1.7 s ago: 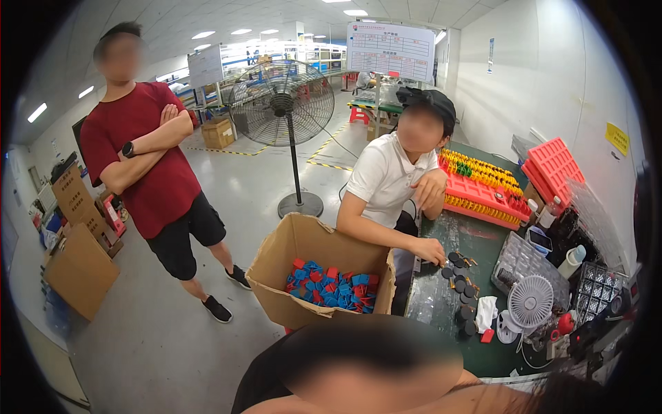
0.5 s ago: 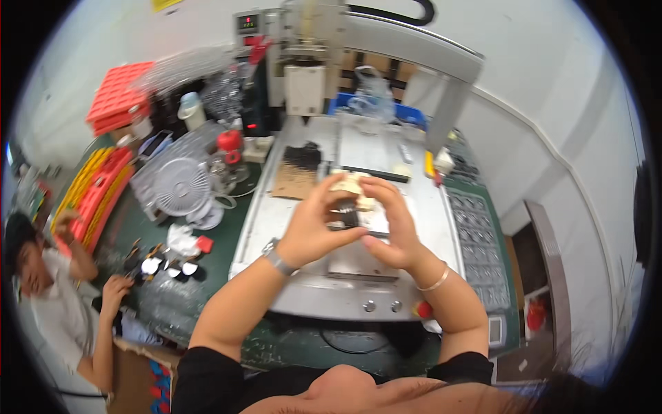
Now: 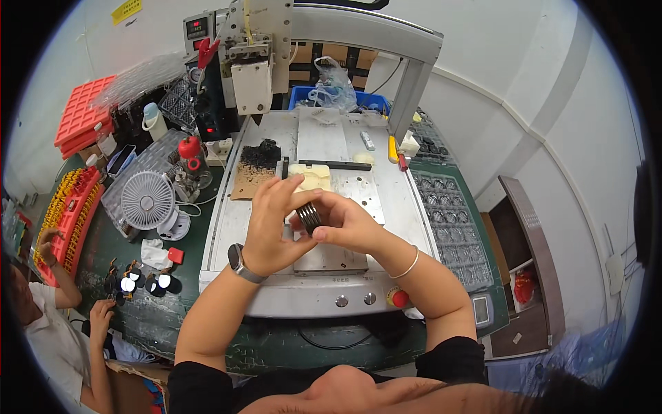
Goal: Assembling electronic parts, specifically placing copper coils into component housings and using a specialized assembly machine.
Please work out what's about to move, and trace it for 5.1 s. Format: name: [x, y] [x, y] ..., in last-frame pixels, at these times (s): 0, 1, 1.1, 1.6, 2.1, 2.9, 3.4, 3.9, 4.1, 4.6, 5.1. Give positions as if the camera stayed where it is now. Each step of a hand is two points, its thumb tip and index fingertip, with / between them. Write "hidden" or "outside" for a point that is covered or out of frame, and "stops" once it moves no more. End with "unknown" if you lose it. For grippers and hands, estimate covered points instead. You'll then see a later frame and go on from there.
stack of dark metal rings: [309, 218] [313, 227] [313, 229] [307, 226] [319, 227] [338, 217] [340, 203] [323, 221] [323, 220] [323, 201] [332, 198]
left hand: [318, 230]/[299, 177] [309, 242]/[320, 208] [309, 243]/[320, 211] [302, 236]/[317, 212] [307, 230]/[323, 209] [315, 227]/[335, 218] [322, 209]/[333, 206] [327, 224]/[340, 221] [324, 222]/[336, 227] [319, 204]/[327, 216] [327, 214]/[316, 213]
right hand: [312, 235]/[296, 198] [309, 239]/[300, 204] [308, 245]/[299, 209] [307, 254]/[303, 195] [310, 247]/[305, 205] [341, 241]/[319, 195] [355, 222]/[331, 177] [314, 247]/[310, 205] [314, 249]/[310, 206] [321, 219]/[334, 191] [338, 198]/[341, 192]

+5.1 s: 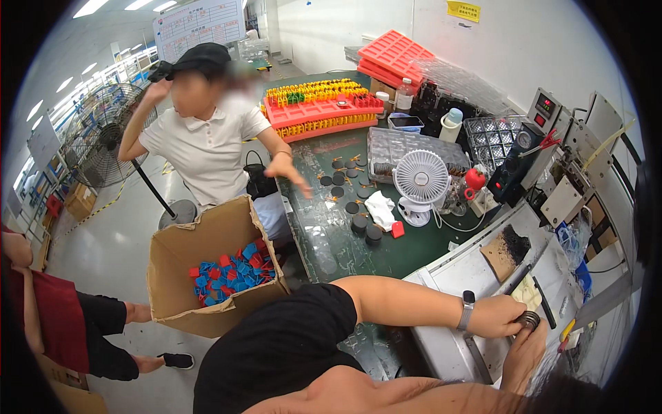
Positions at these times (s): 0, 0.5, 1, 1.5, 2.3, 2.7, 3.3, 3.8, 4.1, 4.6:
stack of dark metal rings: [528, 322] [529, 325] [533, 308] [531, 315] [527, 321] [519, 338] [511, 327] [511, 324] stops
left hand: [517, 328]/[512, 320] [519, 337]/[519, 338] [525, 323]/[523, 327] [524, 326]/[523, 329] [526, 321]/[526, 312] [522, 330]/[526, 334] [508, 332]/[525, 326] [515, 324]/[524, 326] [519, 317]/[522, 327] [521, 314]/[524, 322]
right hand: [528, 326]/[532, 324] [530, 325]/[527, 320] [525, 327]/[538, 306] [516, 327]/[539, 304] [514, 328]/[536, 310] [504, 336]/[528, 318] [496, 333]/[525, 312] [495, 331]/[525, 309] [495, 330]/[525, 308] [494, 332]/[530, 303]

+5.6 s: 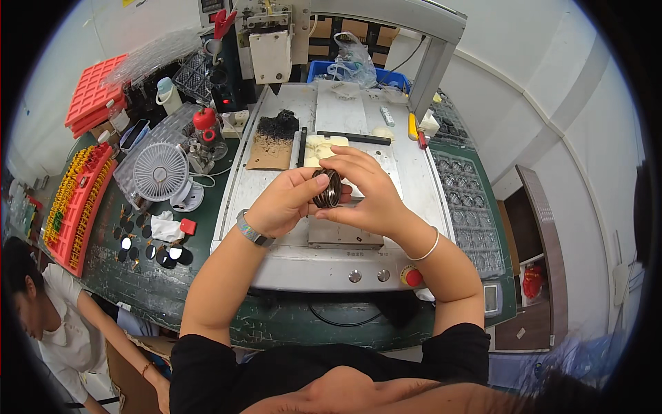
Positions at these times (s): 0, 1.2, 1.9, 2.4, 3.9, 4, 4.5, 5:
stack of dark metal rings: [327, 188] [340, 200] [333, 189] [336, 186] [358, 157] [360, 156] [362, 155] [354, 163]
left hand: [321, 174]/[341, 178] [331, 222]/[354, 180] [346, 206]/[350, 193] [354, 205]/[353, 191] [133, 370]/[121, 359] [135, 372]/[124, 362] [201, 388]/[196, 371] [185, 343]/[159, 331]
right hand: [324, 214]/[324, 166] [335, 213]/[331, 178] [335, 206]/[322, 173] [339, 202]/[328, 175] [346, 174]/[350, 143] [346, 174]/[350, 143] [354, 167]/[357, 136] [348, 180]/[347, 149]

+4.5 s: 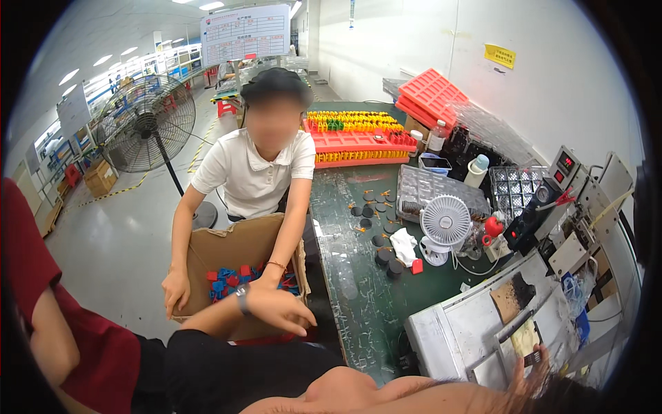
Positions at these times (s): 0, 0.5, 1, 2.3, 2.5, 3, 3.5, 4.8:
left hand: [300, 331]/[309, 322] [323, 302]/[326, 277] [345, 294]/[344, 274] outside outside outside outside [470, 413]/[508, 404]
right hand: [522, 360]/[542, 346] [513, 363]/[532, 347] [508, 368]/[529, 352] [526, 357]/[544, 352] [526, 359]/[544, 354] [525, 358]/[544, 352] [526, 358]/[544, 354] [531, 352]/[544, 345]

